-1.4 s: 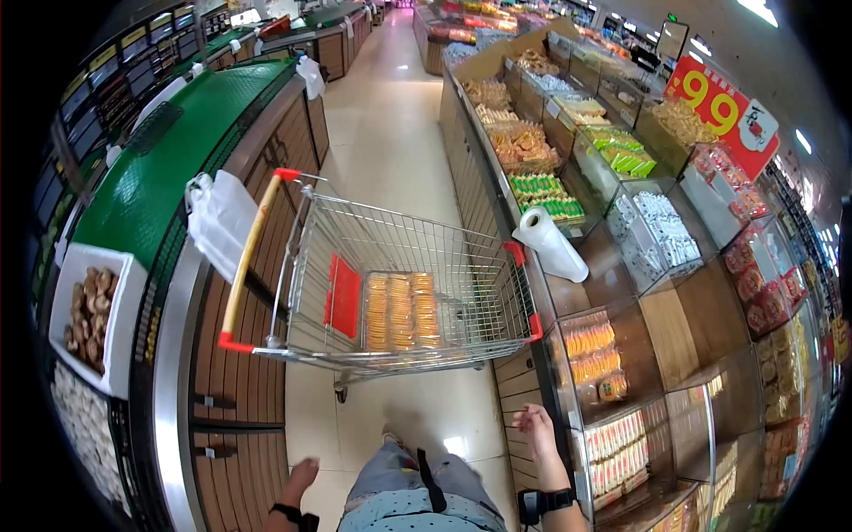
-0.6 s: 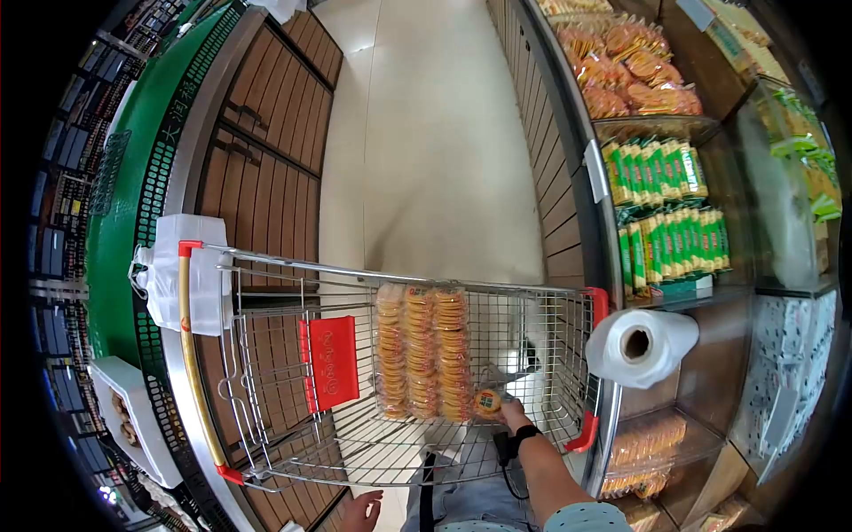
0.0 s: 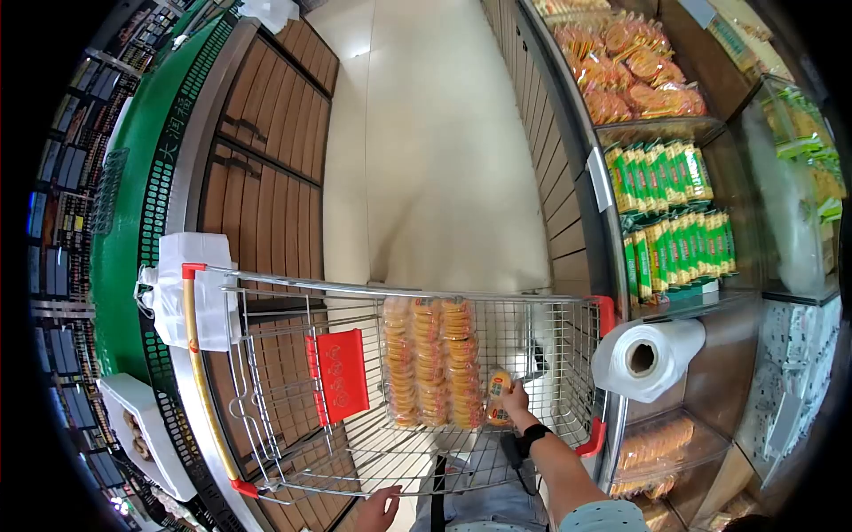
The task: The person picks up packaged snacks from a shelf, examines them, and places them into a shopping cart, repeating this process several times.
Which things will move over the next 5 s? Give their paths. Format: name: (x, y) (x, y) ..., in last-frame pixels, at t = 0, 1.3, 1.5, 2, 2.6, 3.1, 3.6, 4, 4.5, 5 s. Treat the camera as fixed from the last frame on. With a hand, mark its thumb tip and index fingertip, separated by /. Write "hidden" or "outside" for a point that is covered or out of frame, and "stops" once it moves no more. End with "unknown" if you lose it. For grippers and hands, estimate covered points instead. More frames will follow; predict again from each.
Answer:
round yellow cracker packet: (499, 386) outside outside outside outside outside outside (662, 499) (659, 489) (662, 501)
left hand: (390, 498)/(393, 490) outside outside outside outside outside outside outside outside outside/(460, 530)
right hand: (501, 388)/(511, 384) outside outside outside outside outside outside (666, 500)/(663, 500) (657, 497)/(662, 492) (654, 502)/(659, 500)

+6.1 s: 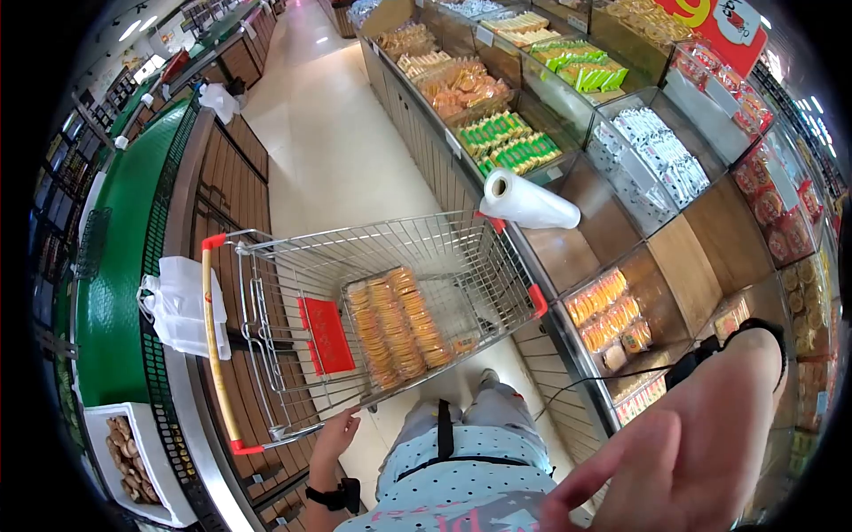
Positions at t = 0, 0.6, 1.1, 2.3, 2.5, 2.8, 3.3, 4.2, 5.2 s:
round yellow cracker packet: (462, 346) (462, 346) (461, 341) (316, 349) (288, 382) (267, 436) (254, 445) (365, 402) (592, 372)
left hand: (358, 422)/(356, 411) (343, 399)/(337, 397) (362, 366)/(359, 368) (282, 348)/(297, 351) (243, 391)/(263, 397) (205, 440)/(228, 447) (190, 444)/(216, 437) (331, 399)/(337, 395) (487, 348)/(490, 351)
right hand: (548, 517)/(569, 509) (444, 308)/(453, 298) (461, 337)/(472, 330) (314, 326)/(315, 334) (277, 371)/(279, 378) (273, 441)/(264, 441) (267, 479)/(274, 477) (377, 428)/(374, 419) (600, 372)/(599, 369)

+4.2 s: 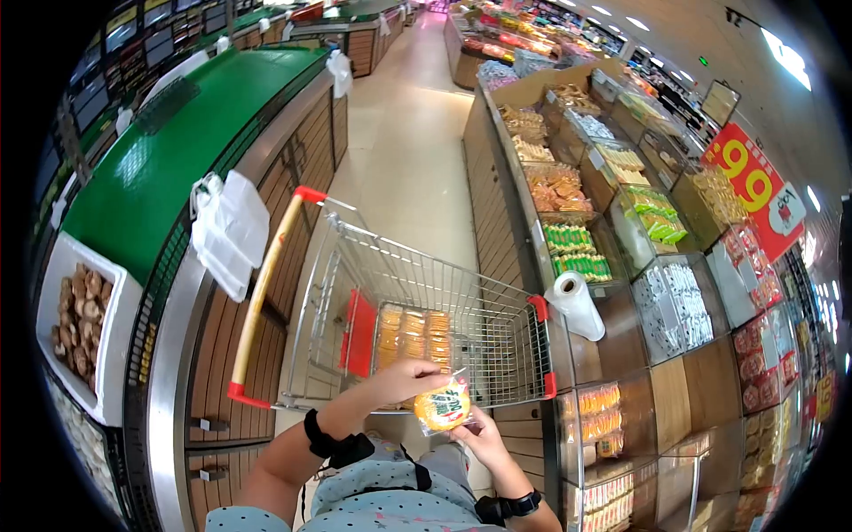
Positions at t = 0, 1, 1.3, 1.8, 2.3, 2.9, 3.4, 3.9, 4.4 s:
round yellow cracker packet: (442, 403) (577, 457) (586, 452) (582, 455) (612, 448) (612, 441) stops
left hand: (449, 385)/(445, 386) (529, 399)/(527, 403) (531, 392)/(530, 396) (539, 393)/(538, 396) (518, 401)/(517, 403) (495, 415)/(493, 419) (499, 415)/(496, 418) (495, 419)/(493, 422) (483, 420)/(480, 421)
right hand: (455, 426)/(452, 418) (578, 459)/(576, 457) (579, 460)/(579, 457) (575, 459)/(574, 455) (606, 449)/(606, 449) (606, 446)/(614, 445) (613, 447)/(623, 449) (612, 442)/(632, 442) (610, 445)/(628, 444)

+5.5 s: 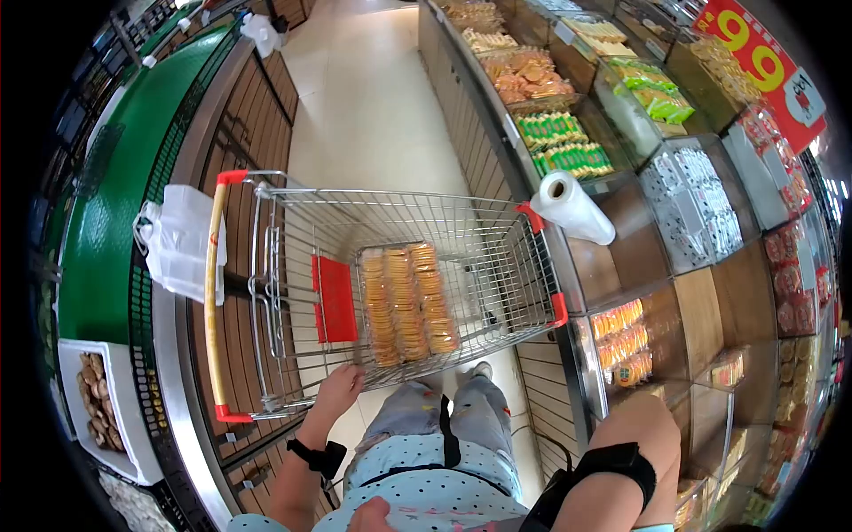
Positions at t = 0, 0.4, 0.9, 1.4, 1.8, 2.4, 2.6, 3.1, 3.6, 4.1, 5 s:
round yellow cracker packet: hidden hidden hidden hidden (425, 256) (396, 287) (366, 381) (303, 458) (322, 495) (411, 499) (559, 433)
left hand: (362, 380)/(361, 375) (347, 378)/(348, 373) (349, 353)/(345, 344) (345, 348)/(344, 339) (347, 351)/(346, 341) (353, 345)/(347, 332) (345, 377)/(339, 365) (262, 475)/(271, 473) (276, 503)/(290, 504) (363, 510)/(374, 513) (553, 426)/(548, 420)
right hand: (431, 530)/(406, 513) (375, 490)/(349, 472) (416, 244)/(416, 246) (427, 242)/(430, 248) (431, 245)/(434, 249) (407, 267)/(404, 266) (361, 357)/(358, 352) (299, 445)/(307, 451) (308, 487)/(317, 491) (430, 492)/(428, 497) (587, 435)/(585, 424)

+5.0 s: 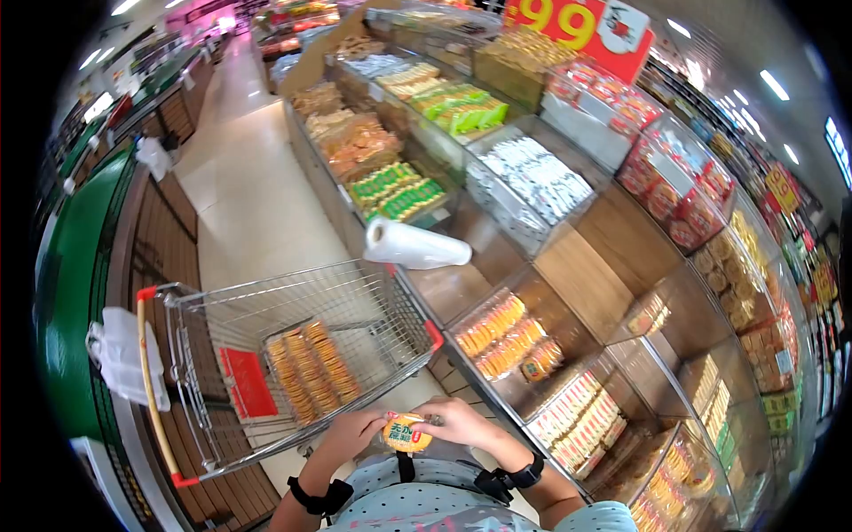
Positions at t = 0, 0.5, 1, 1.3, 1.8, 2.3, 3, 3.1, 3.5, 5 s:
round yellow cracker packet: (406, 432) (544, 357) (532, 368) (525, 377) (520, 384) (519, 386) (527, 374) (529, 370) (529, 370) hidden
left hand: (385, 423)/(385, 421) (410, 396)/(407, 387) (391, 417)/(388, 412) (401, 414)/(397, 408) (394, 412)/(390, 406) (392, 411)/(389, 405) (376, 419)/(372, 413) (363, 425)/(360, 418) (300, 433)/(294, 420) (248, 421)/(246, 415)
right hand: (419, 425)/(417, 416) (550, 363)/(552, 356) (533, 366)/(534, 363) (524, 376)/(524, 375) (521, 376)/(525, 378) (517, 386)/(519, 388) (517, 375)/(521, 378) (519, 378)/(523, 380) (509, 384)/(520, 376) (317, 319)/(321, 314)

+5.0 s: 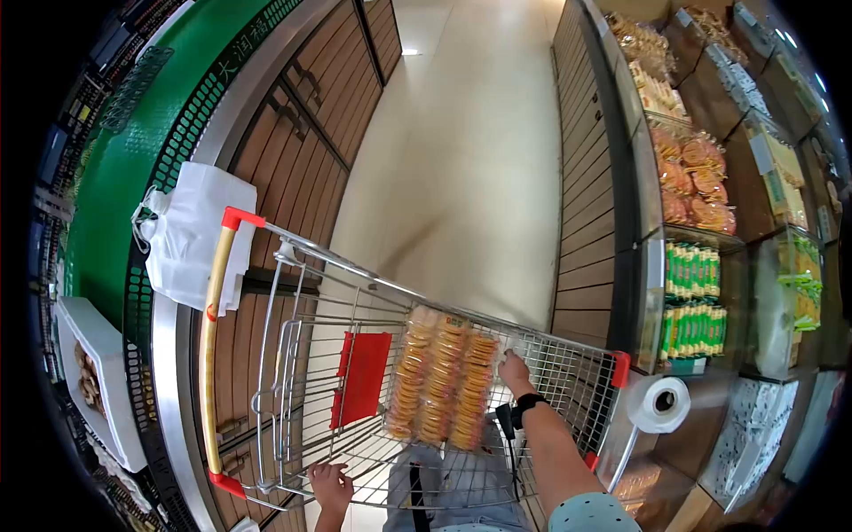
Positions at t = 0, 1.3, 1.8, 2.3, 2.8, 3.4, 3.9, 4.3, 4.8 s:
round yellow cracker packet: (489, 346) (463, 415) (349, 527) outside outside outside outside outside outside
left hand: (343, 476)/(344, 469) (359, 494)/(357, 484) outside/(347, 521) outside outside outside unknown
right hand: (501, 363)/(508, 355) (473, 427)/(475, 424) outside outside outside outside outside outside outside

